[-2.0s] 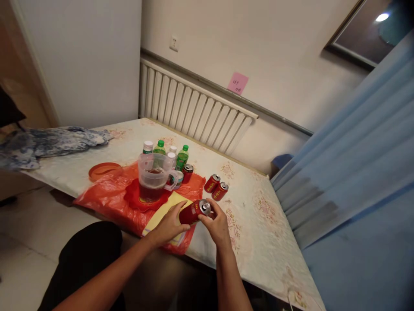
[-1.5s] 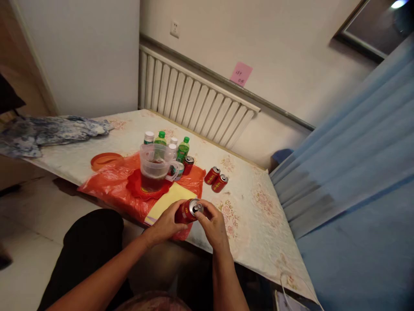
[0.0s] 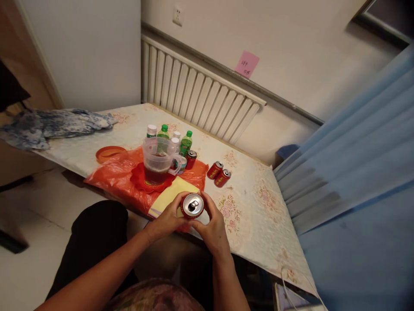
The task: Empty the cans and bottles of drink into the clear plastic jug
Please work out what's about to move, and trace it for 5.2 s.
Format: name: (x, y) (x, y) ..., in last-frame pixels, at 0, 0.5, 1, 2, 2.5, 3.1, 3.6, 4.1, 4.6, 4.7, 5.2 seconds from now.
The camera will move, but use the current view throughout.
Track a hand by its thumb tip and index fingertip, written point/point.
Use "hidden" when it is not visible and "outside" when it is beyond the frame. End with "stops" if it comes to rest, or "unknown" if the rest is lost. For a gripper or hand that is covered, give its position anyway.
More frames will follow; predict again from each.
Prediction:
left hand: (194, 219)/(192, 194) (193, 215)/(192, 194) (193, 215)/(192, 193) (193, 219)/(192, 194) (194, 221)/(194, 198) (192, 226)/(197, 201) (193, 224)/(194, 201) (195, 221)/(196, 204) (196, 218)/(193, 205) (196, 219)/(193, 205) (192, 220)/(191, 200)
right hand: (189, 221)/(201, 192) (190, 220)/(196, 193) (190, 220)/(196, 193) (191, 222)/(197, 194) (192, 220)/(203, 194) (195, 216)/(205, 194) (194, 216)/(203, 194) (197, 215)/(202, 198) (196, 213)/(201, 199) (196, 213)/(201, 199) (191, 216)/(201, 196)

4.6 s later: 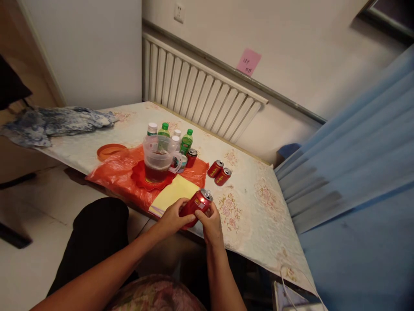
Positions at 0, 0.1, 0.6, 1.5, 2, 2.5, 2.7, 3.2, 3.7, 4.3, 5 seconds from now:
red drink can: (197, 206) (197, 207) (195, 205) (178, 195) (164, 182) (156, 183) (155, 184) (155, 181) (159, 164) (163, 164) (164, 165)
clear plastic jug: (157, 159) (157, 159) (157, 159) (157, 159) (157, 159) (159, 156) (159, 156) (167, 142) (186, 159) (184, 168) (177, 166)
left hand: (195, 216)/(193, 203) (195, 216)/(193, 203) (192, 217)/(191, 198) (172, 209)/(180, 189) (151, 195)/(171, 177) (144, 194)/(165, 177) (141, 195)/(162, 178) (140, 193)/(160, 177) (154, 174)/(162, 161) (159, 173)/(163, 160) (158, 175)/(162, 161)
right hand: (196, 211)/(201, 197) (196, 211)/(201, 197) (191, 213)/(201, 194) (176, 204)/(182, 186) (193, 169)/(192, 169) (179, 152)/(174, 165) (176, 151)/(177, 162) (192, 130)/(195, 142) (210, 138)/(218, 151) (205, 150)/(211, 165) (194, 145)/(203, 161)

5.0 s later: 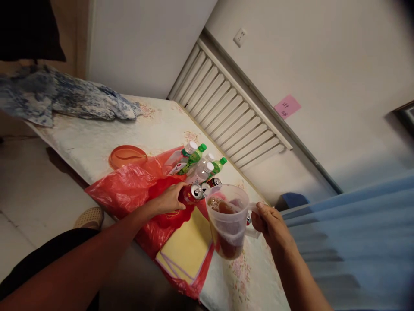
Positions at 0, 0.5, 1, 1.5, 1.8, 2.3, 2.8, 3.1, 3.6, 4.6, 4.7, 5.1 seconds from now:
right hand: (259, 201)/(261, 223) (256, 198)/(260, 220) (252, 196)/(256, 216) (250, 196)/(255, 215) (250, 195)/(255, 215) (251, 196)/(256, 215) (250, 196)/(256, 215) (250, 197)/(256, 215) (250, 197)/(256, 216) (249, 198)/(254, 216) (248, 197)/(254, 215) (248, 202)/(252, 222)

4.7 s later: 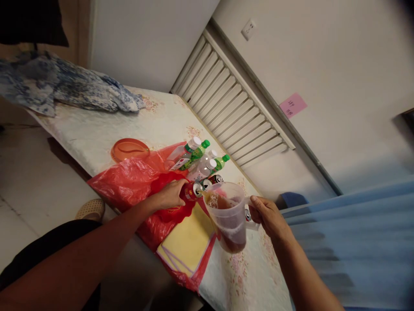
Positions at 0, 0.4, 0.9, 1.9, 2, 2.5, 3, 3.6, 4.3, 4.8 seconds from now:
red drink can: (191, 191) (192, 191) (189, 181) (169, 160) (170, 160) (167, 161) (155, 180) (201, 236) (227, 259) (251, 250)
clear plastic jug: (227, 216) (224, 216) (227, 207) (196, 181) (197, 181) (198, 181) (195, 183) stops
left hand: (182, 202)/(190, 186) (184, 202)/(190, 186) (185, 192)/(188, 173) (172, 170)/(165, 151) (173, 171)/(166, 152) (170, 173)/(161, 154) (161, 193)/(148, 172) (204, 256)/(201, 222) (222, 276)/(228, 243) (204, 231)/(205, 221)
right hand: (251, 195)/(256, 214) (251, 200)/(254, 220) (264, 202)/(266, 218) (221, 192)/(216, 204) (220, 193)/(215, 204) (221, 194)/(215, 206) (220, 193)/(213, 203) (218, 246)/(218, 226) (228, 272)/(232, 245) (254, 252)/(256, 242)

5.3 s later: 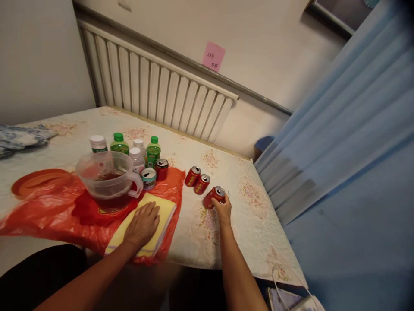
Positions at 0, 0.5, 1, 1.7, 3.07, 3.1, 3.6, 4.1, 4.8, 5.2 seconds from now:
red can with black rim: (162, 169) (162, 169) (162, 169) (162, 169) (162, 169) (162, 169) (162, 169) (162, 169) (168, 173) (167, 208)
right hand: (213, 198)/(219, 190) (210, 193)/(218, 187) (207, 198)/(214, 191) (206, 197)/(212, 194) (208, 198)/(217, 193) (209, 199)/(218, 194) (195, 203)/(197, 198) (161, 171)/(172, 162) (168, 172)/(178, 162) (170, 210)/(182, 191)

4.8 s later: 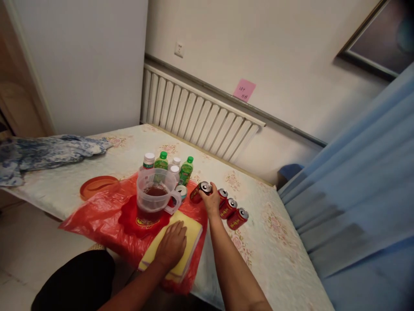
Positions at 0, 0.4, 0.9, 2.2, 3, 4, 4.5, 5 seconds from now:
red can with black rim: (201, 192) (204, 229) (197, 262) (194, 277) (194, 278) (190, 283) (187, 282) (179, 251)
left hand: (183, 237)/(187, 229) (184, 234)/(187, 224) (190, 286)/(197, 246) (187, 301)/(197, 259) (186, 306)/(198, 262) outside/(196, 267) (178, 310)/(193, 268) (166, 276)/(182, 239)
right hand: (201, 190)/(209, 182) (208, 233)/(218, 214) (202, 277)/(207, 242) (210, 281)/(210, 271) (207, 281)/(210, 275) (204, 288)/(205, 279) (200, 284)/(202, 276) (190, 246)/(191, 244)

